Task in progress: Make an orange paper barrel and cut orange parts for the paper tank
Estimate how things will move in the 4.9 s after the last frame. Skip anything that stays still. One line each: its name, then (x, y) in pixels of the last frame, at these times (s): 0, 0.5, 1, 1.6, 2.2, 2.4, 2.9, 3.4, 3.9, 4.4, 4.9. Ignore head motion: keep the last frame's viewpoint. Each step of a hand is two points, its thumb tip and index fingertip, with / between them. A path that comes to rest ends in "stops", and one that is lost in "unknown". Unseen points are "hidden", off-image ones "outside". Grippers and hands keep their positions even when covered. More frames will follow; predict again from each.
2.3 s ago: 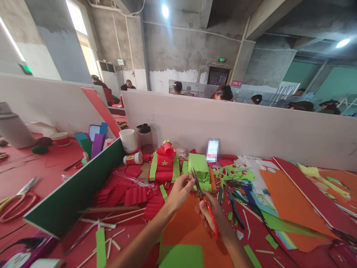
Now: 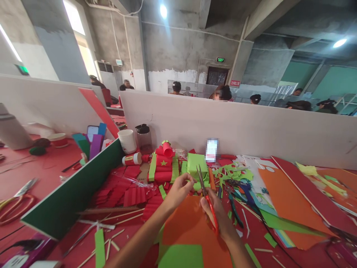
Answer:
red-handled scissors: (207, 197) (205, 201) (204, 201) (204, 200) (200, 203) (198, 214) (202, 221) stops
small orange paper piece: (194, 182) (191, 180) (191, 180) (191, 180) (184, 173) (190, 178) (198, 193) (200, 195) (201, 195) (203, 200) (202, 200)
left hand: (194, 183)/(193, 184) (191, 182)/(191, 183) (191, 183)/(191, 183) (192, 182)/(191, 183) (185, 174)/(184, 177) (193, 182)/(191, 184) (199, 189)/(196, 193) (201, 195)/(200, 200) (200, 191)/(205, 191) (204, 200)/(206, 204) (203, 200)/(203, 204)
right hand: (199, 199)/(198, 193) (198, 199)/(196, 198) (197, 200)/(196, 198) (196, 201)/(196, 199) (204, 214)/(197, 202) (205, 222)/(195, 210) (203, 208)/(200, 201) (201, 197)/(202, 201) (201, 194)/(200, 199) (204, 203)/(204, 206) (204, 204)/(203, 205)

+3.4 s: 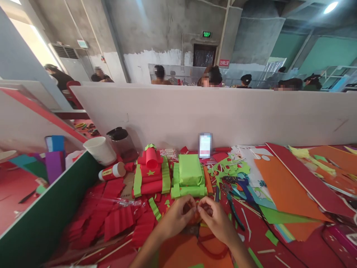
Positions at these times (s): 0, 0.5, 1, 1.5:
small orange paper piece: (197, 206) (197, 207) (200, 215) (199, 216)
left hand: (198, 208)/(197, 212) (196, 205)/(201, 202) (202, 219)/(204, 221) (200, 217)/(201, 221)
right hand: (198, 208)/(199, 212) (198, 205)/(196, 209) (202, 220)/(201, 221) (202, 220)/(200, 219)

